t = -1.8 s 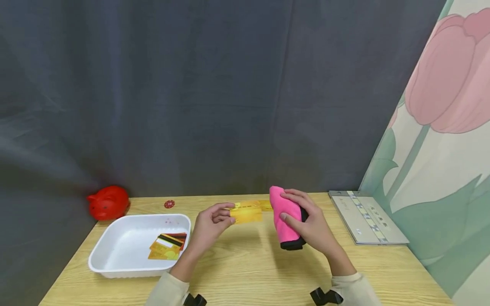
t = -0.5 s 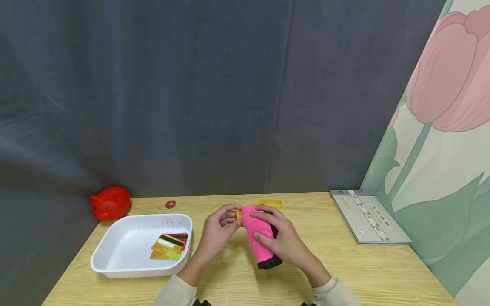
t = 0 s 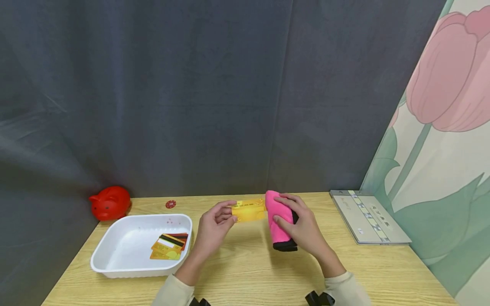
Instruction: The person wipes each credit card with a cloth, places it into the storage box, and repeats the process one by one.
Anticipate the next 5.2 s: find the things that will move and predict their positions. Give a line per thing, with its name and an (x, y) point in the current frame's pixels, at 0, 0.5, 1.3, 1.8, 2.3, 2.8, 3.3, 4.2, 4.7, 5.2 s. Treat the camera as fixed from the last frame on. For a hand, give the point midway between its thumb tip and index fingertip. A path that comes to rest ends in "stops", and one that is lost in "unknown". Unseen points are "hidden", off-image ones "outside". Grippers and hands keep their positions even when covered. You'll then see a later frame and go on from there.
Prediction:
pink cloth with black edge: (281, 221) (285, 218) (288, 217) (288, 218) (287, 217) (287, 218) (283, 220) (261, 236) (266, 231) (287, 218)
yellow credit card: (248, 210) (246, 210) (244, 210) (242, 212) (239, 210) (242, 209) (245, 210) (241, 218) (245, 215) (248, 210)
left hand: (243, 211) (241, 211) (237, 210) (235, 210) (232, 204) (236, 209) (240, 211) (249, 214) (248, 214) (241, 210)
right hand: (279, 209) (284, 207) (286, 206) (286, 206) (286, 206) (286, 206) (282, 209) (257, 226) (263, 221) (285, 207)

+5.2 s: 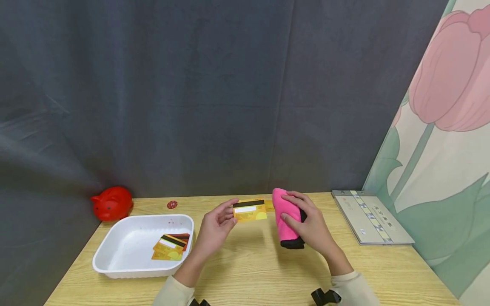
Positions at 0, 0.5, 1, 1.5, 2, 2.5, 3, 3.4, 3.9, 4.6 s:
pink cloth with black edge: (289, 218) (292, 217) (294, 216) (294, 216) (293, 217) (291, 218) (291, 218) (291, 219) (293, 218) (307, 211)
yellow credit card: (250, 210) (234, 201) (199, 206) (174, 219) (173, 229) (176, 233) (176, 233) (177, 234) (172, 243) (172, 243)
left hand: (243, 210) (226, 199) (191, 201) (165, 211) (168, 221) (172, 224) (174, 224) (173, 226) (171, 227) (246, 204)
right hand: (287, 207) (291, 205) (294, 204) (293, 204) (292, 205) (290, 206) (290, 206) (290, 207) (292, 206) (308, 198)

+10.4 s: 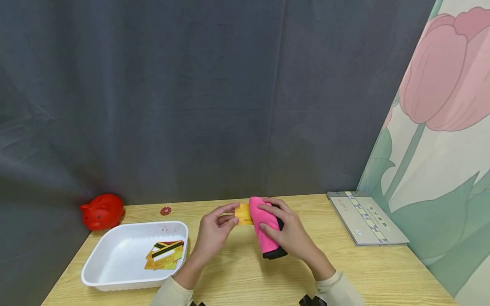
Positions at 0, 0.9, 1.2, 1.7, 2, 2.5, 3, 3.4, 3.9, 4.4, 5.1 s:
pink cloth with black edge: (266, 227) (282, 219) (282, 219) (283, 218) (282, 219) (282, 219) (275, 223) (267, 228) (257, 237) (269, 226) (286, 216)
yellow credit card: (244, 214) (238, 206) (238, 210) (238, 210) (235, 206) (236, 209) (245, 211) (243, 214) (236, 218) (246, 216) (229, 203)
left hand: (245, 213) (230, 208) (231, 210) (231, 211) (228, 208) (231, 207) (239, 212) (244, 214) (245, 214) (246, 215) (221, 202)
right hand: (263, 218) (281, 208) (281, 207) (282, 206) (281, 207) (281, 207) (274, 212) (264, 218) (253, 227) (267, 216) (287, 204)

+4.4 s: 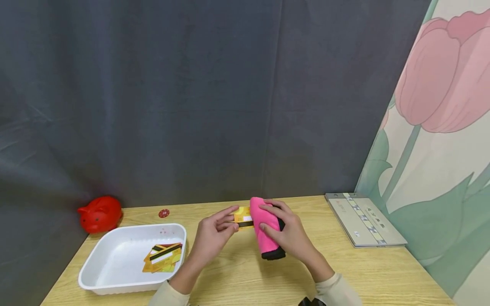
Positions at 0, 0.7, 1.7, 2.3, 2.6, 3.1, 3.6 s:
pink cloth with black edge: (267, 228) (284, 218) (284, 219) (284, 219) (283, 220) (286, 220) (298, 229)
yellow credit card: (244, 218) (227, 205) (159, 230) (167, 242) (167, 243) (167, 247) (166, 253)
left hand: (244, 217) (219, 204) (151, 224) (161, 237) (161, 236) (161, 239) (160, 241)
right hand: (265, 217) (285, 206) (283, 207) (282, 207) (282, 207) (284, 207) (297, 214)

